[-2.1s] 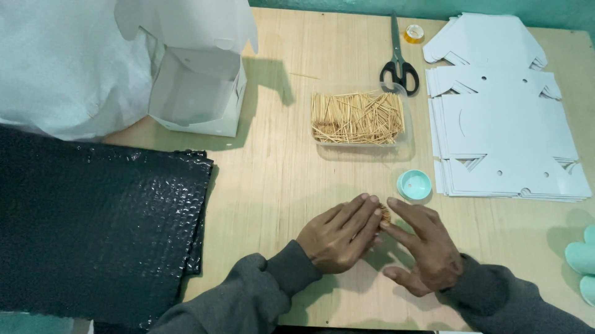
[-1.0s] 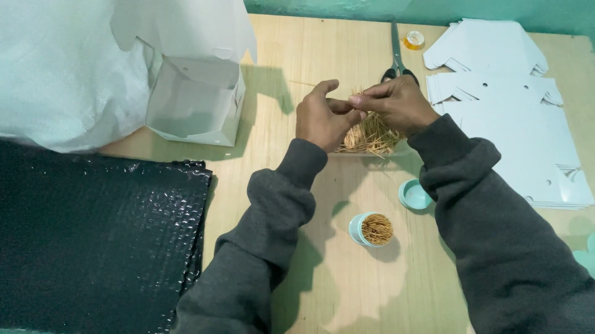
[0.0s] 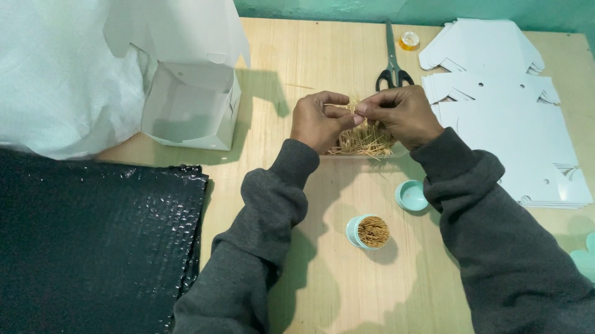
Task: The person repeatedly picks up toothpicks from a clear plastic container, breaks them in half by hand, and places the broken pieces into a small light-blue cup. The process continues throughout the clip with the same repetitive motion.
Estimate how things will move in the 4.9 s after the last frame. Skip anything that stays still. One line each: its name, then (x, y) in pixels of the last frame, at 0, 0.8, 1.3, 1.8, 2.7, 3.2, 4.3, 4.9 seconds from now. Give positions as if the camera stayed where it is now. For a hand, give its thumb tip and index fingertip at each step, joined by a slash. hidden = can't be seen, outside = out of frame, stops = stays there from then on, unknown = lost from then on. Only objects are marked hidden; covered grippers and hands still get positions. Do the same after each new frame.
small bunch of toothpicks: (356, 111) (346, 120) (356, 112) (360, 122) (364, 220) hidden hidden hidden
small bunch of toothpicks: hidden hidden hidden hidden hidden hidden (341, 97) (354, 94)
left hand: (357, 121)/(348, 102) (345, 120)/(337, 102) (356, 119)/(354, 113) (361, 129)/(361, 121) (375, 248)/(363, 209) (365, 237)/(368, 213) (332, 127)/(322, 93) (358, 104)/(336, 80)
right hand: (356, 110)/(363, 110) (352, 122)/(359, 121) (360, 113)/(359, 100) (363, 118)/(359, 104) (369, 231)/(361, 217) (360, 265)/(362, 217) (345, 101)/(357, 115) (356, 86)/(357, 90)

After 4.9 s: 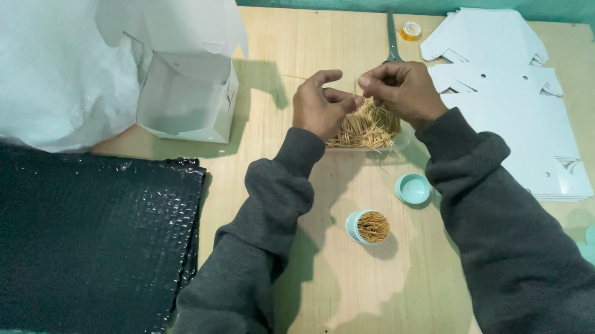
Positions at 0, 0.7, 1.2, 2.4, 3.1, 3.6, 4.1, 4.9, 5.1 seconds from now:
small bunch of toothpicks: (359, 90) (354, 101) (358, 105) (356, 110) (372, 153) (362, 216) hidden hidden hidden
left hand: (363, 101)/(340, 76) (350, 104)/(335, 82) (361, 112)/(349, 88) (356, 118)/(357, 105) (376, 153)/(378, 157) (375, 239)/(366, 202) (385, 262)/(353, 201) (347, 113)/(339, 95) (363, 106)/(347, 79)
right hand: (361, 82)/(361, 86) (363, 96)/(362, 95) (360, 107)/(362, 103) (355, 124)/(358, 70) (373, 142)/(366, 130) (364, 217)/(359, 214) (388, 247)/(382, 196) (355, 88)/(356, 91) (355, 85)/(359, 86)

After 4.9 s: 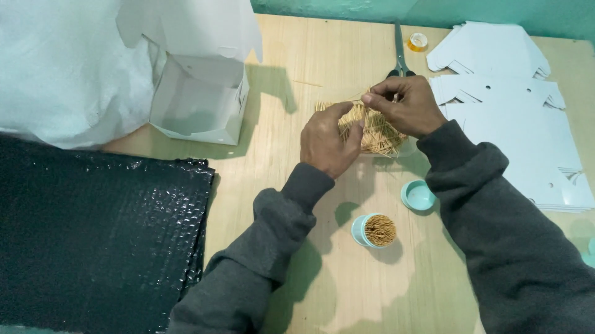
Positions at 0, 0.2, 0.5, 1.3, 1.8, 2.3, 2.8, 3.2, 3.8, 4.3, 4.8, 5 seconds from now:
small bunch of toothpicks: (364, 105) (370, 103) (370, 102) (364, 105) (369, 107) (367, 107) (370, 106) (374, 110) (388, 150) (376, 201) hidden hidden
left hand: (357, 121)/(350, 103) (371, 114)/(356, 88) (372, 115)/(363, 92) (367, 113)/(356, 93) (376, 115)/(363, 97) (369, 118)/(355, 96) (372, 109)/(354, 94) (379, 119)/(364, 101) (397, 165)/(389, 148) (385, 225)/(376, 187) (368, 181)/(352, 138) (339, 131)/(343, 104)
right hand: (365, 97)/(366, 100) (365, 94)/(369, 96) (365, 97)/(369, 97) (372, 108)/(380, 78) (369, 132)/(380, 60) (368, 101)/(376, 87) (368, 135)/(383, 70) (372, 138)/(382, 75) (388, 145)/(387, 128) (381, 202)/(377, 197) (380, 149)/(378, 139) (353, 99)/(358, 99)

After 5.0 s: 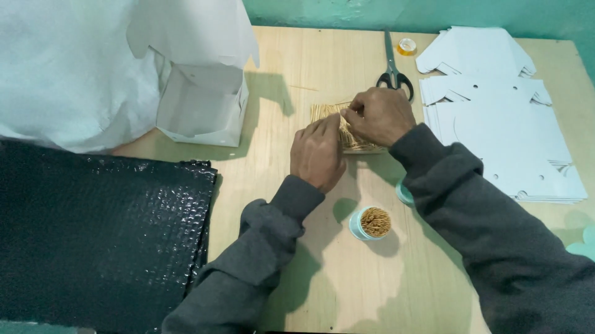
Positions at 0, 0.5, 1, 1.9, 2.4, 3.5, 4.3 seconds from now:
small bunch of toothpicks: hidden (341, 106) (362, 101) (354, 113) (359, 116) (361, 115) (374, 123)
left hand: (335, 141)/(338, 115) (340, 134)/(338, 125) (368, 114)/(358, 92) (364, 113)/(362, 109) (364, 115)/(360, 112) (367, 118)/(363, 116) (381, 130)/(381, 130)
right hand: (348, 110)/(353, 109) (352, 103)/(350, 105) (359, 89)/(361, 93) (371, 93)/(374, 96) (367, 101)/(366, 82) (362, 98)/(358, 85) (371, 112)/(371, 88)

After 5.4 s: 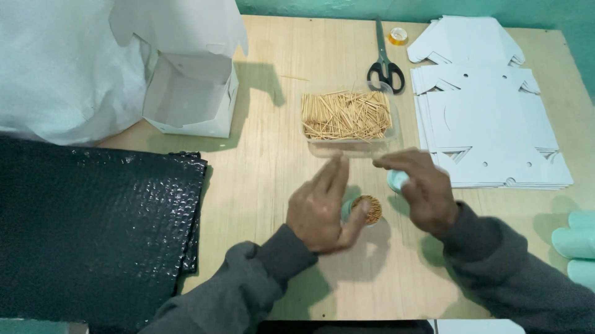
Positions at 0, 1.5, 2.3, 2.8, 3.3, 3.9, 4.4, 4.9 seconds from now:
small bunch of toothpicks: hidden (352, 100) (357, 111) (353, 103) (340, 104) (341, 99) (351, 99) (353, 102)
left hand: (369, 206)/(347, 161) (360, 109)/(346, 91) (366, 118)/(359, 99) (359, 107)/(357, 110) (337, 101)/(339, 106) (341, 96)/(342, 99) (355, 97)/(353, 99) (359, 106)/(361, 108)
right hand: (403, 184)/(381, 164) (350, 92)/(353, 92) (363, 86)/(365, 85) (354, 97)/(351, 84) (356, 106)/(356, 107) (363, 99)/(360, 98) (354, 105)/(351, 92) (354, 84)/(351, 72)

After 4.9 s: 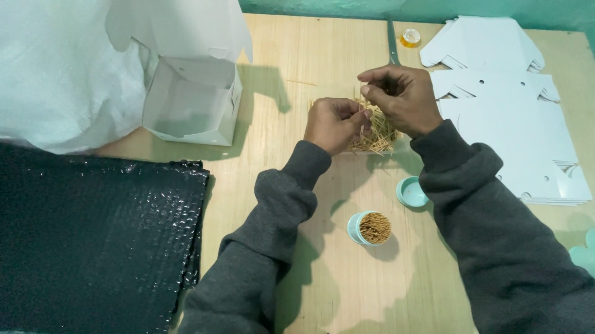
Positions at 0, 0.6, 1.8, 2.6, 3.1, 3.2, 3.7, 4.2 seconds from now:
small bunch of toothpicks: (362, 108) (351, 107) (367, 119) (368, 214) hidden hidden hidden hidden
left hand: (368, 112)/(369, 114) (351, 107)/(350, 106) (372, 127)/(371, 129) (381, 239)/(370, 198) (361, 201)/(350, 161) (355, 162)/(345, 139) (366, 167)/(343, 145) (367, 125)/(354, 119)
right hand: (363, 88)/(360, 76) (381, 110)/(379, 109) (365, 105)/(362, 93) (374, 227)/(367, 212) (377, 167)/(380, 156) (366, 132)/(371, 128) (353, 115)/(359, 121) (363, 104)/(364, 102)

